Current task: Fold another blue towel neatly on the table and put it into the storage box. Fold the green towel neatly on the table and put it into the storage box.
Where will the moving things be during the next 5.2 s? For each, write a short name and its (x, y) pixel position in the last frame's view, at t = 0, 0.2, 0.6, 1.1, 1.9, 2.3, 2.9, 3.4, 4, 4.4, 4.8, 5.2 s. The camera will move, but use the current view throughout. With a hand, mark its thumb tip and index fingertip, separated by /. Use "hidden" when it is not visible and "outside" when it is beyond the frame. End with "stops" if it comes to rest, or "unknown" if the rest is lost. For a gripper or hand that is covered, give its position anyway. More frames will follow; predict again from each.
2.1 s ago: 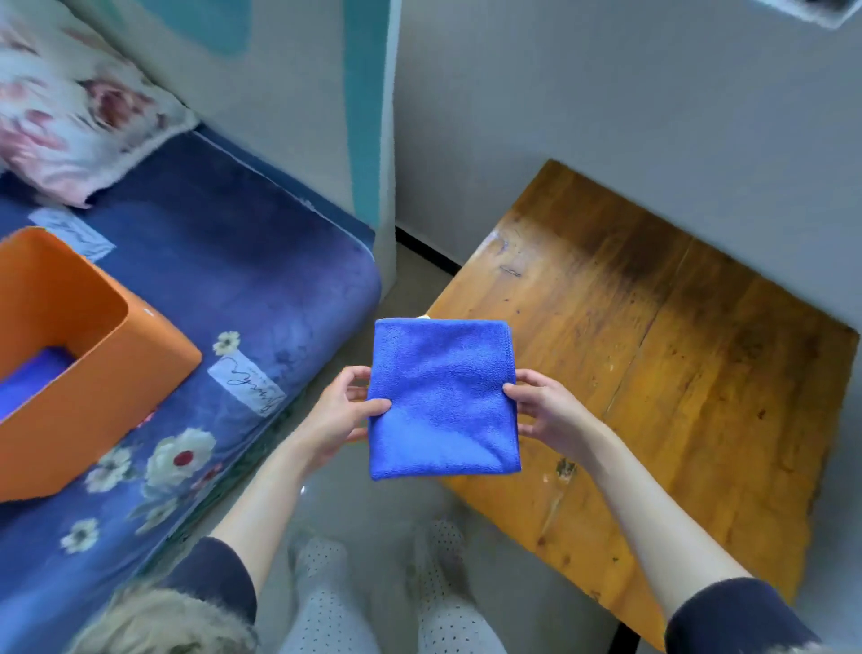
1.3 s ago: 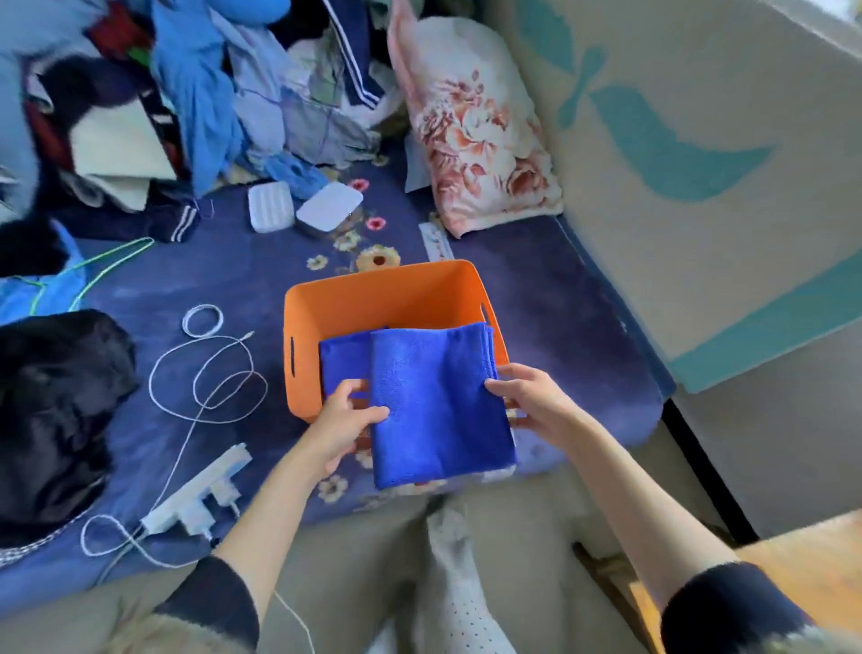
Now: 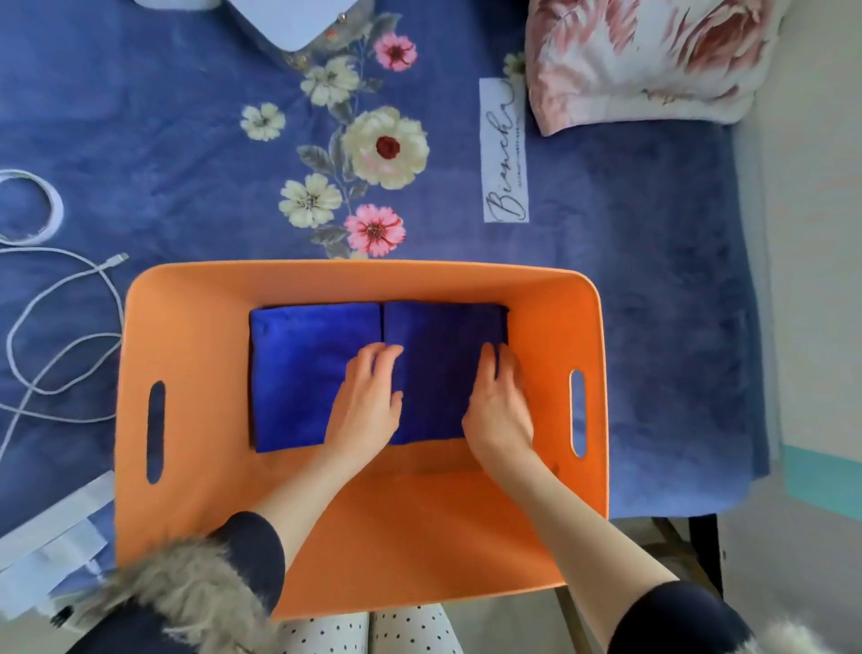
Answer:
left hand: (399, 394)/(397, 345) (418, 429)/(430, 343) (416, 417)/(417, 323) (415, 392)/(403, 317) unknown
right hand: (470, 399)/(487, 346) (474, 396)/(465, 335) (468, 397)/(464, 322) (495, 393)/(524, 305) unknown

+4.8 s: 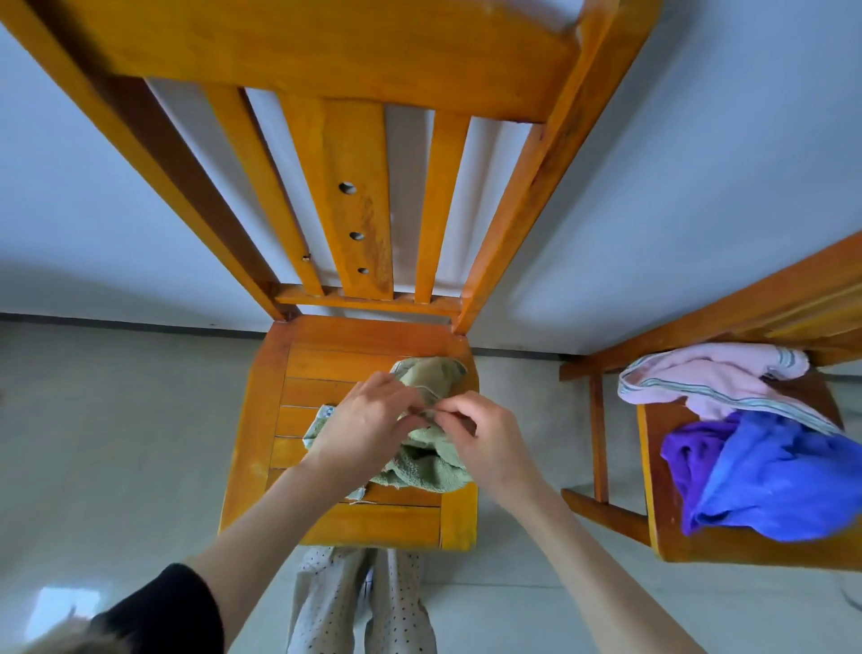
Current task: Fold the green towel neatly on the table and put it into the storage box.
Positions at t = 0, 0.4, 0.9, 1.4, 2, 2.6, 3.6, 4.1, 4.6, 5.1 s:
green striped towel: (426, 438) (361, 504) outside hidden hidden hidden outside outside outside outside
left hand: (420, 423)/(418, 415) (340, 381)/(335, 404) unknown
right hand: (434, 410)/(426, 410) (392, 411)/(397, 420) outside unknown

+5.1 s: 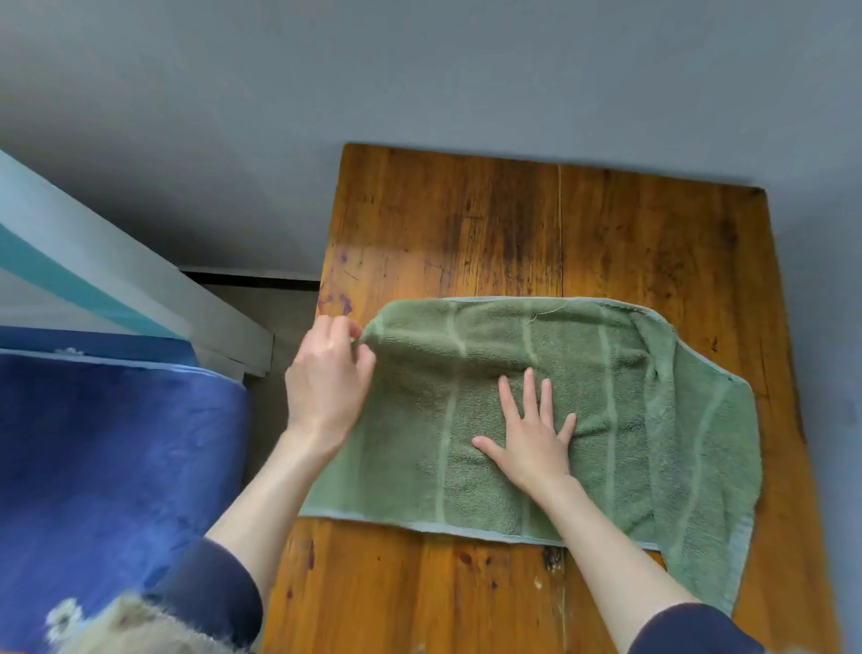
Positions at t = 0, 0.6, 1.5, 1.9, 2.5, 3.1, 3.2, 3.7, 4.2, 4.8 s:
green striped towel: (525, 418) (523, 415) (510, 410) (508, 416) (508, 416) (510, 417) (524, 419) (531, 423) (538, 432) (515, 420)
left hand: (356, 344)/(353, 336) (379, 316)/(363, 333) (382, 444)/(361, 395) (426, 471)/(412, 409) (519, 474)/(511, 426) (665, 475)/(650, 424) (673, 472)/(661, 420) (689, 494)/(690, 421) (659, 421)/(653, 402) (718, 434)/(705, 454)
right hand: (471, 432)/(504, 371) (472, 434)/(504, 370) (442, 481)/(485, 403) (452, 509)/(497, 429) (601, 483)/(604, 443) (762, 462)/(764, 466) (801, 451)/(803, 460) (819, 404)/(797, 419) (737, 400)/(720, 389) (737, 499)/(734, 492)

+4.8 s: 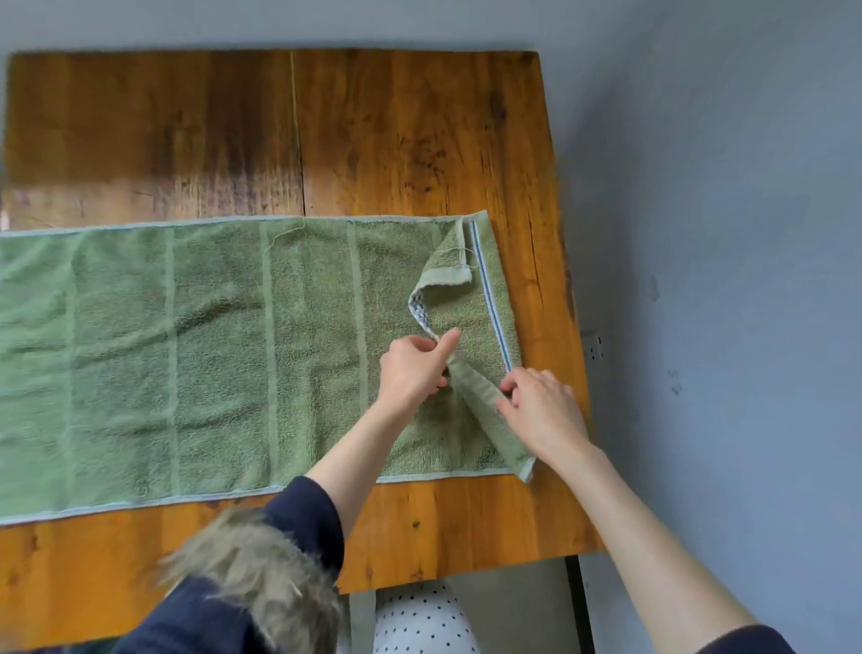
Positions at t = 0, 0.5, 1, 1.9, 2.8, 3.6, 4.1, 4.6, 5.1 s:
green striped towel: (267, 353) (269, 358) (248, 360) (131, 376) (270, 383) (327, 424) (300, 429) (325, 419) (323, 419)
left hand: (456, 328)/(446, 352) (433, 380)/(430, 388) (405, 385)/(402, 390) outside (130, 345)/(108, 302) (163, 331)/(154, 334) (67, 328)/(80, 328) (140, 295)/(137, 296) (167, 305)/(147, 302)
right hand: (493, 391)/(499, 385) (464, 280)/(470, 301) (431, 243)/(432, 245) outside (308, 363)/(332, 312) (382, 289)/(385, 261) (409, 290)/(402, 292) (380, 252)/(386, 250) (366, 260)/(374, 263)

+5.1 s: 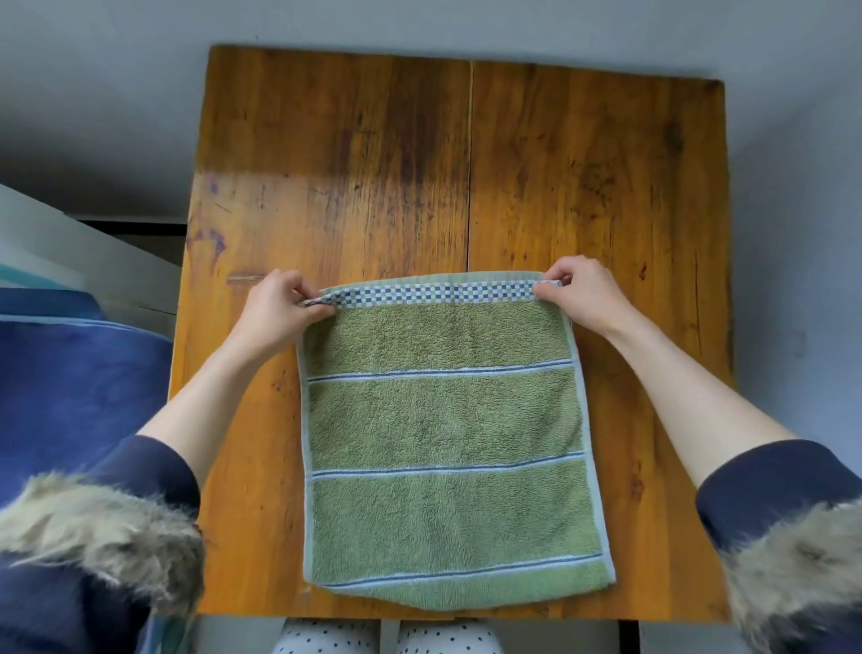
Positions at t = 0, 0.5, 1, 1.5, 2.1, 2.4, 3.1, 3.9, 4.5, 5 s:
green striped towel: (451, 434) (441, 418) (420, 66) hidden outside (267, 137) (395, 420) (417, 365) (411, 350) (411, 350)
left hand: (334, 305)/(317, 300) (252, 271)/(248, 282) unknown
right hand: (531, 285)/(536, 288) (629, 261)/(623, 268) unknown

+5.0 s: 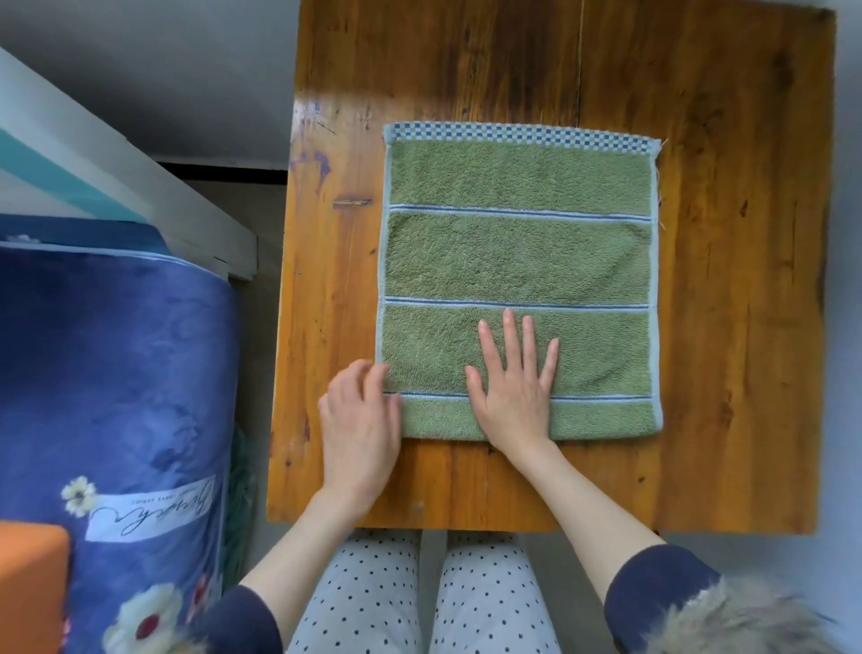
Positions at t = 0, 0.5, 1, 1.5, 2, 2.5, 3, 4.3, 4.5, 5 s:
green striped towel: (520, 281) (520, 281) (520, 281) (518, 289) (531, 305) (541, 333) (570, 398) (530, 314) (527, 314) (527, 307)
left hand: (389, 393)/(378, 366) (453, 383)/(453, 337) (430, 403)/(425, 358) (382, 415)/(365, 419) (379, 436)/(379, 439) (393, 461)/(395, 439) (405, 486)/(411, 487) (394, 228)/(390, 233) (398, 225)/(393, 230) (397, 212)/(387, 218)
right hand: (471, 365)/(488, 319) (561, 378)/(571, 336) (616, 385)/(625, 345) (644, 413)/(639, 429) (669, 434)/(670, 429) (693, 462)/(674, 440) (753, 482)/(735, 477) (678, 243)/(669, 248) (671, 242)/(662, 249) (682, 236)/(671, 244)

